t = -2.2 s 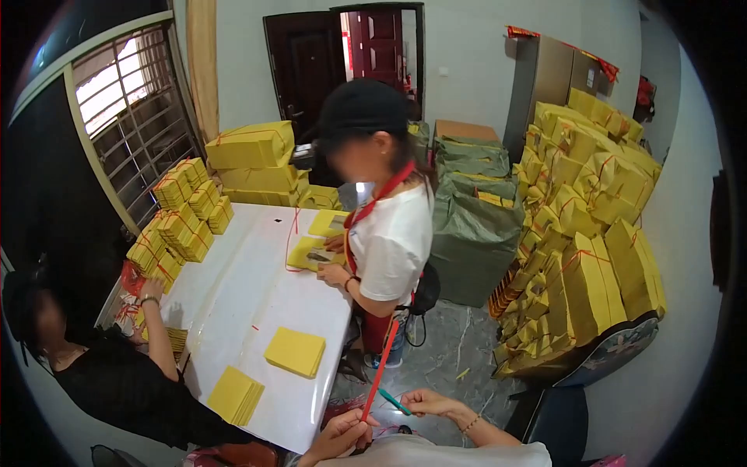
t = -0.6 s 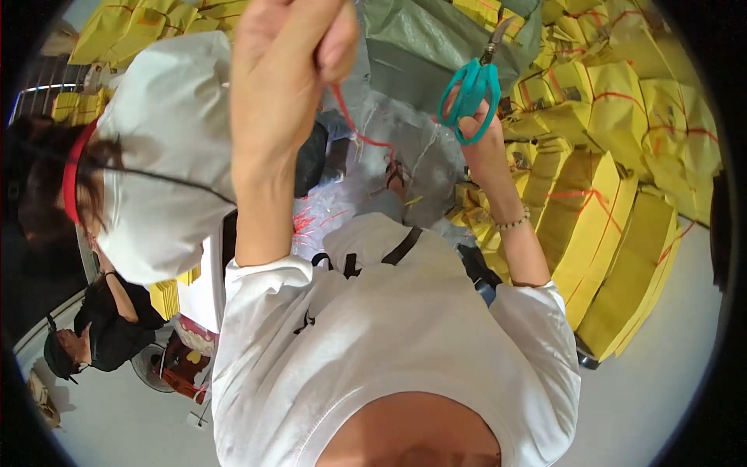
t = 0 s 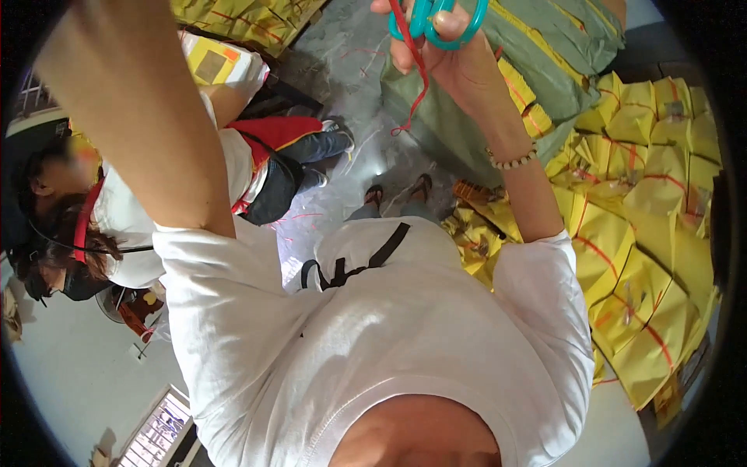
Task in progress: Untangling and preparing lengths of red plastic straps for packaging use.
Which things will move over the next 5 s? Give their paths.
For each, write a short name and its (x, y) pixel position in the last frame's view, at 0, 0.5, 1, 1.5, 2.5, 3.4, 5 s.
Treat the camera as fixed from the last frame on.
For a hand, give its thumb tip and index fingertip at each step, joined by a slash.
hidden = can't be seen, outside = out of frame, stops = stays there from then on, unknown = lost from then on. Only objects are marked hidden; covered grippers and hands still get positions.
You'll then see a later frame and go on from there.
teal-handled scissors: (434, 16) outside outside outside outside hidden hidden
cut length of red plastic strap: (416, 56) outside outside outside outside hidden hidden
right hand: (430, 5)/(381, 7) outside unknown

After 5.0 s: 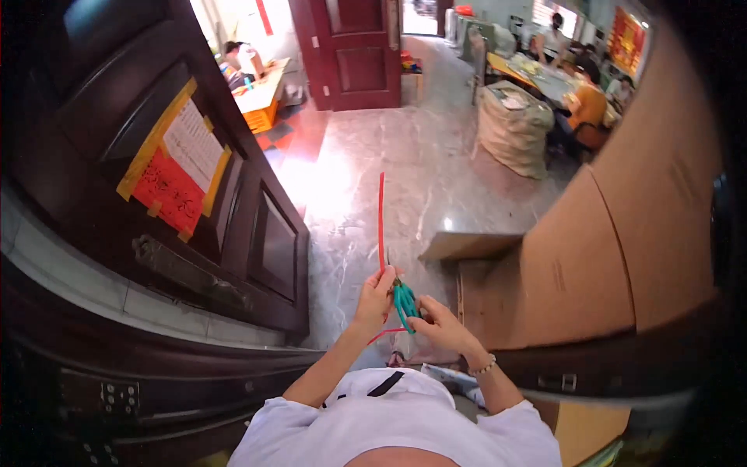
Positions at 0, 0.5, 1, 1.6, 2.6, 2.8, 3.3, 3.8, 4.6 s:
teal-handled scissors: (403, 299) (390, 174) (397, 110) (414, 73) (429, 32) (428, 33) (435, 26) (437, 42) (424, 63)
cut length of red plastic strap: (382, 239) (374, 140) (391, 86) (406, 59) (420, 22) (420, 22) (415, 13) (412, 7) (410, 33)
left hand: (391, 268)/(403, 270) (381, 156)/(391, 160) (396, 93)/(403, 99) (407, 66)/(412, 69) (423, 27)/(426, 29) (423, 26)/(425, 28) (419, 15)/(423, 19) (415, 9)/(420, 12) (412, 31)/(416, 34)
right hand: (410, 324)/(418, 318) (396, 197)/(398, 194) (399, 125)/(400, 123) (418, 82)/(417, 86) (434, 35)/(429, 41) (432, 36)/(426, 41) (440, 29)/(436, 34) (439, 45)/(439, 50) (422, 66)/(429, 68)

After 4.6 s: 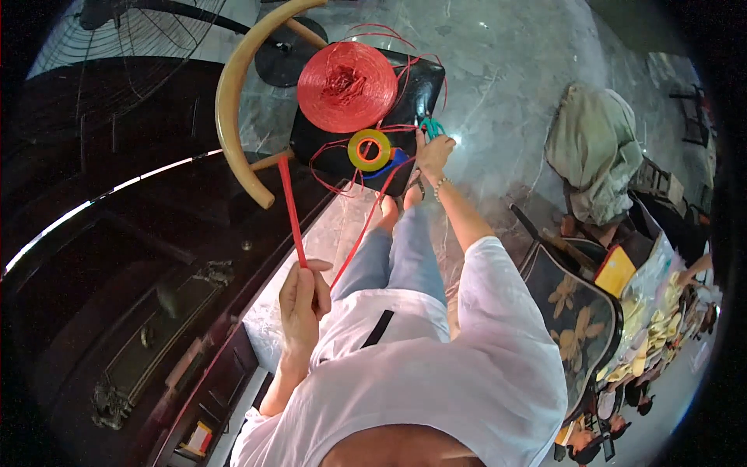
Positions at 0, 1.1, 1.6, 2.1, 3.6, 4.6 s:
teal-handled scissors: (430, 125) (410, 98) stops
cut length of red plastic strap: (298, 239) (321, 220) (326, 218) (395, 137) (365, 197) (373, 236)
yellow tape roll in blue dispenser: (370, 151) (370, 151) (377, 161) (443, 201) (403, 173) (383, 158)
left hand: (302, 269)/(329, 268) (330, 239)/(343, 241) (339, 235)/(348, 236) (388, 152)/(382, 145) (361, 210)/(362, 208) (363, 263)/(365, 264)
right hand: (417, 132)/(441, 138) (399, 153)/(411, 143) (386, 159)/(398, 153) (455, 206)/(462, 204) (414, 174)/(426, 169) (393, 157)/(406, 148)

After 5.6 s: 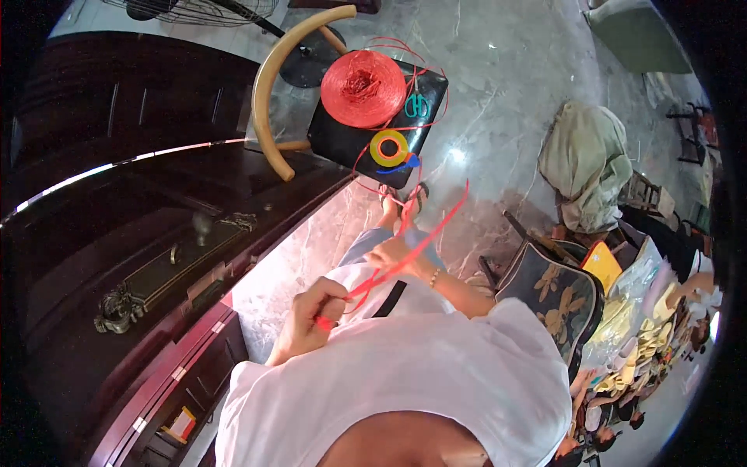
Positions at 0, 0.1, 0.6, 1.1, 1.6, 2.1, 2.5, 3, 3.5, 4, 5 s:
cut length of red plastic strap: (379, 276) (371, 268) (379, 267) (362, 236) (367, 202) (359, 202) (361, 202) (351, 192) (357, 165) (369, 127) (363, 147)
long looping red plastic strap: (411, 127) (411, 127) (411, 127) (411, 127) (411, 127) (419, 78) (417, 74) (420, 104) (420, 99) (410, 104) (388, 53)
left hand: (339, 301)/(340, 300) (324, 302)/(327, 300) (325, 319)/(329, 316) (322, 278)/(321, 275) (328, 252)/(328, 248) (330, 239)/(330, 235) (344, 221)/(342, 215) (340, 208)/(338, 207) (351, 179)/(348, 175) (383, 129)/(389, 137) (374, 154)/(380, 161)
right hand: (370, 259)/(377, 259) (380, 253)/(388, 251) (399, 215)/(399, 208) (388, 207)/(384, 210) (422, 101)/(427, 104) (415, 83)/(423, 87) (416, 82)/(420, 85) (427, 119)/(424, 128) (424, 111)/(416, 113) (412, 122)/(406, 124) (400, 47)/(394, 55)

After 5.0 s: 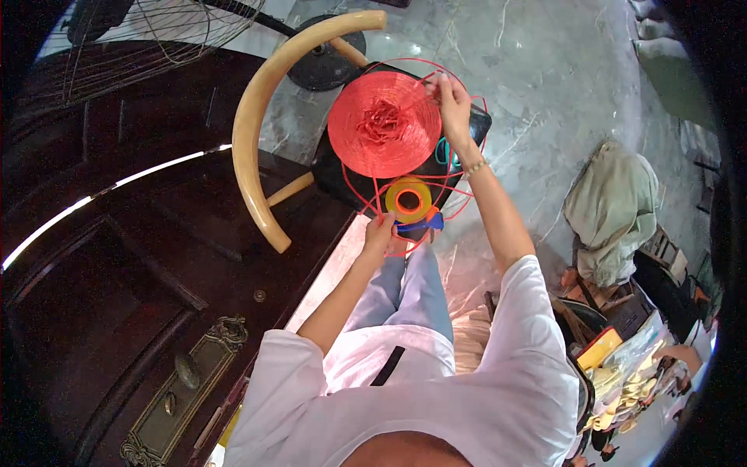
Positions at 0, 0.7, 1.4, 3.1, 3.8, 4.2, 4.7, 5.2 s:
cut length of red plastic strap: (378, 201) (386, 203) (379, 204) outside (296, 325) (371, 280) (448, 288) (433, 263)
long looping red plastic strap: (427, 89) (373, 198) (364, 195) (340, 411) (354, 344) (396, 274) (459, 225) (449, 314)
left hand: (391, 211)/(398, 219) (387, 213)/(388, 218) (383, 212)/(393, 221) outside (320, 350)/(335, 352) (383, 307)/(382, 315) (446, 322)/(442, 329) (445, 284)/(447, 299)
right hand: (444, 76)/(432, 86) (390, 227)/(396, 220) (444, 186)/(466, 172) (453, 280)/(461, 271) (381, 316)/(379, 310) (386, 351)/(386, 347) (455, 230)/(446, 231) (472, 257)/(461, 262)

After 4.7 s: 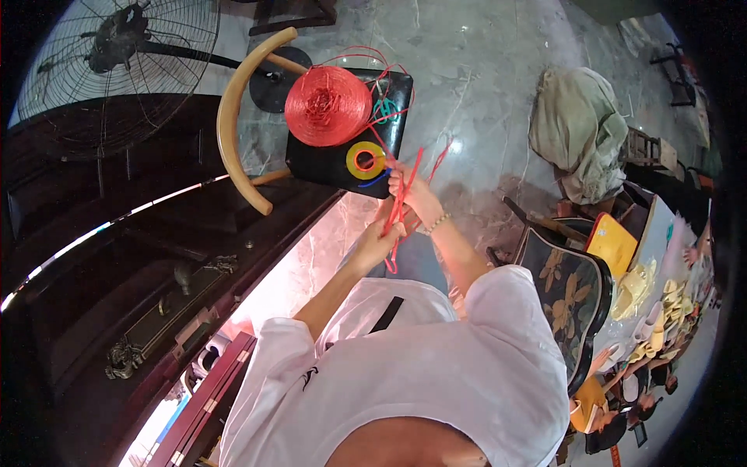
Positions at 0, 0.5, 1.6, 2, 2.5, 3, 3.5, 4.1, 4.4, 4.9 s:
cut length of red plastic strap: (399, 204) (373, 181) (341, 132) (361, 139) (392, 185) (282, 269) (387, 220) (419, 219) (419, 250) (444, 223)
long looping red plastic strap: (388, 149) (411, 227) (380, 127) (387, 91) (379, 137) (348, 200) (382, 165) (478, 231) (446, 230) (484, 201)
left hand: (401, 225)/(402, 235) (389, 195)/(400, 211) (360, 143)/(366, 156) (370, 144)/(375, 157) (375, 151)/(380, 170) (286, 205)/(295, 227) (341, 208)/(348, 213) (380, 227)/(380, 215) (409, 267)/(401, 261) (367, 260)/(359, 262)
right hand: (394, 161)/(386, 164) (408, 170)/(400, 178) (394, 117)/(402, 118) (403, 74)/(399, 81) (400, 115)/(395, 116) (392, 131)/(395, 130) (456, 211)/(455, 211) (388, 221)/(360, 201) (479, 209)/(432, 201) (566, 194)/(524, 186)

